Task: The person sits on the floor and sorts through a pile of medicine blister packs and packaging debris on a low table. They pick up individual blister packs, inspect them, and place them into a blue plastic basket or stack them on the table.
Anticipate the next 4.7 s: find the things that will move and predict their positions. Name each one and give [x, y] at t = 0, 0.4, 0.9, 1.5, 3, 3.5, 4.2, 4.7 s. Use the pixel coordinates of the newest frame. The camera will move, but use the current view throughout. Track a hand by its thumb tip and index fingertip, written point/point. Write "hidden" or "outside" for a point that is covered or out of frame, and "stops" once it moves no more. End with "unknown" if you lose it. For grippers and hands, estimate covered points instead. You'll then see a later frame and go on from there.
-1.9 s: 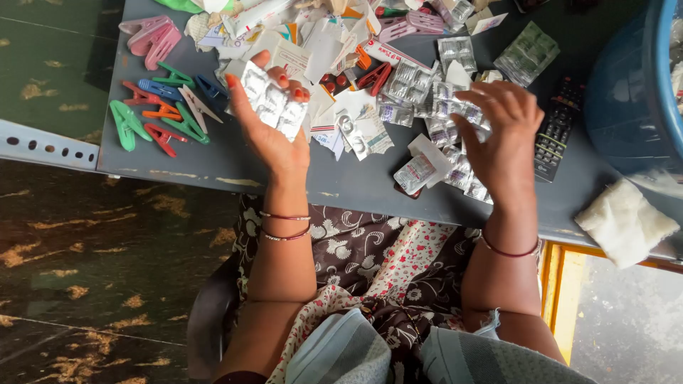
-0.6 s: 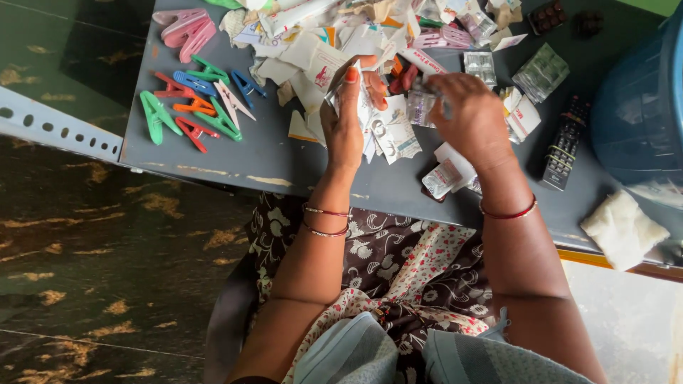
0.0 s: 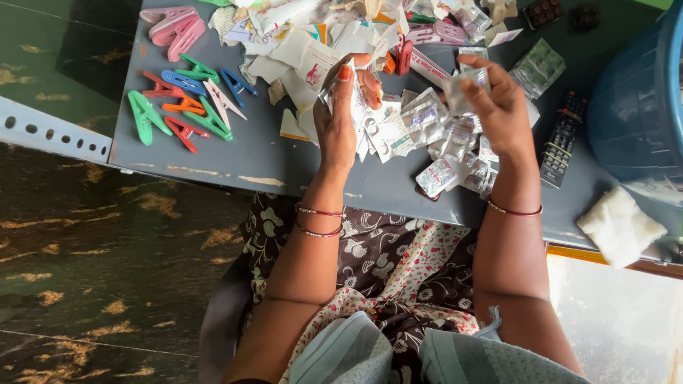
stack of large silver blister packs: [344, 98] [348, 92] [347, 93] [345, 91] [348, 99] [351, 98] [367, 100] [412, 127]
large silver blister pack: hidden hidden hidden hidden hidden [491, 44] [464, 108] [466, 117]
small silver blister pack with purple print: [465, 91] [464, 95] [433, 111] [454, 96] hidden hidden hidden hidden
left hand: [342, 71]/[369, 63] [344, 71]/[370, 63] [346, 70]/[370, 61] [345, 68]/[369, 59] [346, 76]/[369, 67] [347, 75]/[371, 65] [389, 90]/[397, 76] [447, 134]/[437, 108]
right hand: [461, 82]/[460, 61] [469, 78]/[476, 57] [417, 135]/[435, 93] [430, 101]/[444, 73] outside [479, 45]/[494, 29] [485, 112]/[487, 98] [480, 122]/[484, 105]

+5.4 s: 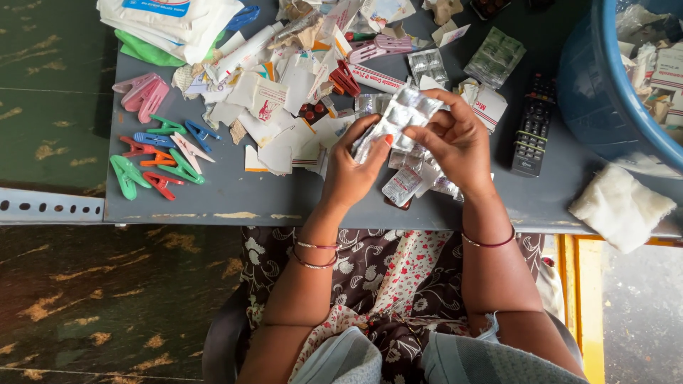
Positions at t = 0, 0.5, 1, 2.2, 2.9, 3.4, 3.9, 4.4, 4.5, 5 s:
stack of large silver blister packs: [369, 143] [355, 148] [365, 150] [363, 156] [366, 146] [366, 148] [365, 144] [368, 144] [367, 144] [374, 141]
large silver blister pack: [407, 115] [418, 117] [370, 157] hidden hidden hidden hidden hidden hidden hidden
left hand: [388, 140]/[380, 119] [313, 114]/[380, 111] [327, 112]/[384, 116] [332, 116]/[378, 120] [388, 158]/[386, 141] [379, 150]/[382, 143] [371, 142]/[371, 126] [375, 148]/[373, 135] [377, 147]/[371, 135] [378, 147]/[377, 138]
right hand: [411, 132]/[422, 94] [421, 128]/[435, 87] [382, 153]/[386, 147] [359, 196]/[357, 124] [370, 182]/[366, 118] [369, 182]/[367, 116] [366, 176]/[367, 116] [366, 174]/[370, 113] [367, 174]/[370, 113] [375, 178]/[379, 108]

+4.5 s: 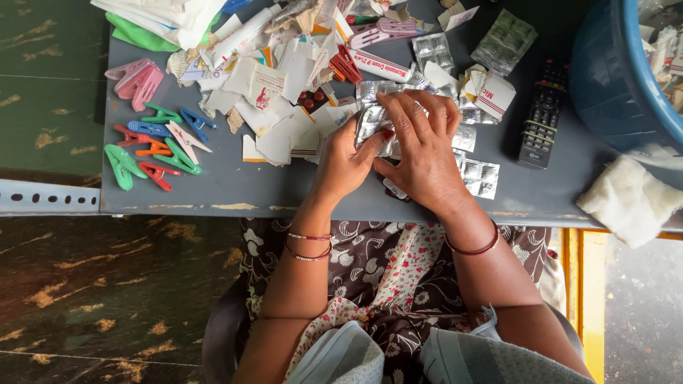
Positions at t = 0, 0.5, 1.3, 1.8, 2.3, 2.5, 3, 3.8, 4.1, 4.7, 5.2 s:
stack of large silver blister packs: [376, 128] [382, 125] [369, 150] [367, 148] [366, 153] [368, 157] [401, 149] [564, 195] [573, 191] [553, 190] [548, 192]
folded white cloth: [631, 201] [631, 201] [631, 201] [631, 201] [631, 201] [631, 201] [631, 201] [631, 201] [675, 223] [658, 209] [658, 209]
left hand: [385, 132]/[380, 119] [386, 131]/[386, 122] [381, 139]/[389, 127] [384, 146]/[387, 141] [341, 110]/[382, 112] [355, 114]/[379, 111] [354, 111]/[388, 94] [338, 95]/[368, 91] stops
right hand: [374, 160]/[379, 95] [382, 164]/[389, 90] [375, 186]/[369, 115] [374, 186]/[365, 112] [368, 182]/[367, 115] [366, 185]/[366, 116] [395, 187]/[410, 108] [530, 220]/[574, 179] [539, 215]/[591, 172] [523, 221]/[571, 172] [521, 225]/[566, 168]

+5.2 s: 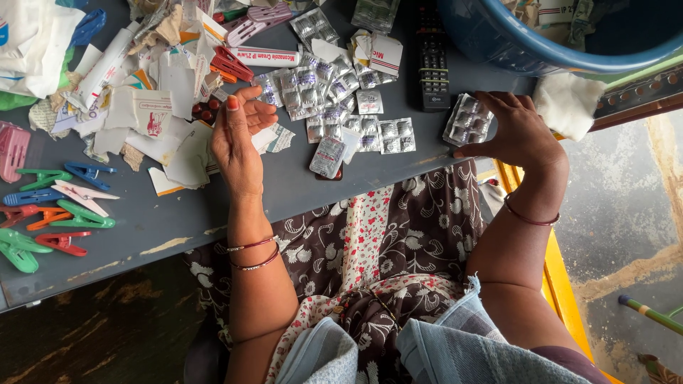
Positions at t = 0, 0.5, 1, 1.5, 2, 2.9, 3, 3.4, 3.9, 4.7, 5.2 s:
small silver blister pack with purple print: [301, 94] [301, 94] [301, 94] [301, 94] [316, 80] [312, 85] [311, 85] [302, 91] [293, 90] [286, 106] [292, 117]
small silver blister pack: hidden hidden hidden hidden [295, 93] [269, 100] [256, 97] [251, 91] [270, 93] hidden hidden
left hand: [229, 102]/[258, 91] [234, 102]/[260, 92] [232, 103]/[258, 91] [226, 102]/[253, 91] [233, 96]/[256, 85] [264, 109]/[251, 92] [251, 107]/[232, 87] [244, 109]/[225, 87] [260, 108]/[256, 87] [275, 113]/[260, 92] [268, 117]/[260, 86]
right hand: [459, 161]/[477, 93] [453, 159]/[478, 96] [456, 129]/[473, 79] [337, 93]/[336, 51] [302, 100]/[314, 67] [317, 84]/[324, 87] [318, 87]/[329, 93] [317, 83]/[315, 82] [315, 85]/[312, 92] [296, 143]/[270, 80] [296, 146]/[271, 92]

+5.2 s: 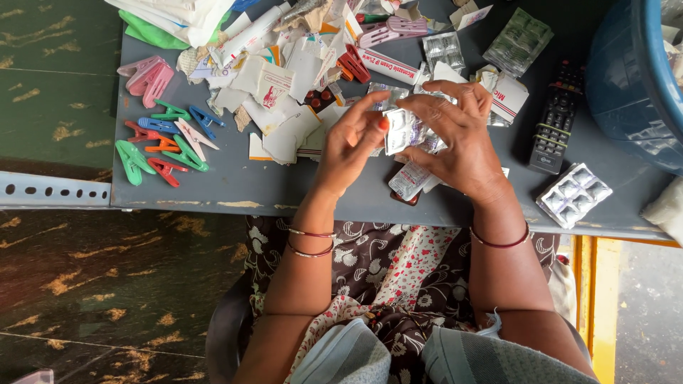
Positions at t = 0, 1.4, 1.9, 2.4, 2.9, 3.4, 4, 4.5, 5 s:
small silver blister pack with purple print: [401, 130] [353, 101] [355, 103] [361, 105] [387, 127] [395, 140] [396, 146] [399, 154] [401, 161]
small silver blister pack: hidden [409, 130] [409, 130] [411, 125] [413, 136] [405, 146] hidden hidden hidden
left hand: [386, 124]/[389, 93] [339, 107]/[362, 79] [351, 117]/[362, 78] [353, 123]/[368, 79] [385, 156]/[401, 112] [385, 163]/[405, 120] [374, 147]/[395, 142] [388, 159]/[401, 153] [391, 166]/[405, 154]
right hand: [397, 158]/[401, 104] [409, 151]/[425, 106] [418, 124]/[431, 111] [424, 123]/[425, 117] [429, 128]/[431, 123] [415, 137]/[427, 124] [394, 190]/[399, 114] [396, 188]/[395, 123] [399, 191]/[396, 131]

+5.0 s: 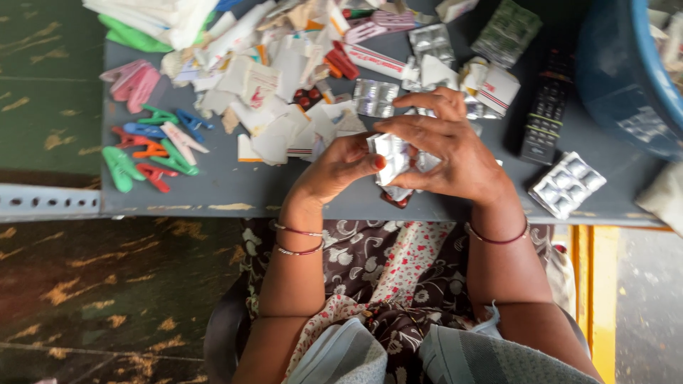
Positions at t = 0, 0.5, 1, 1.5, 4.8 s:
small silver blister pack with purple print: [390, 158] [392, 157] [391, 160] [377, 134] [381, 106]
left hand: [380, 163]/[394, 151] [380, 156]/[385, 159] [379, 168]/[395, 154] [375, 147]/[391, 119] [378, 123]/[390, 101]
right hand: [388, 189]/[382, 128] [393, 182]/[389, 127] [394, 191]/[387, 132] [410, 173]/[424, 98] unknown

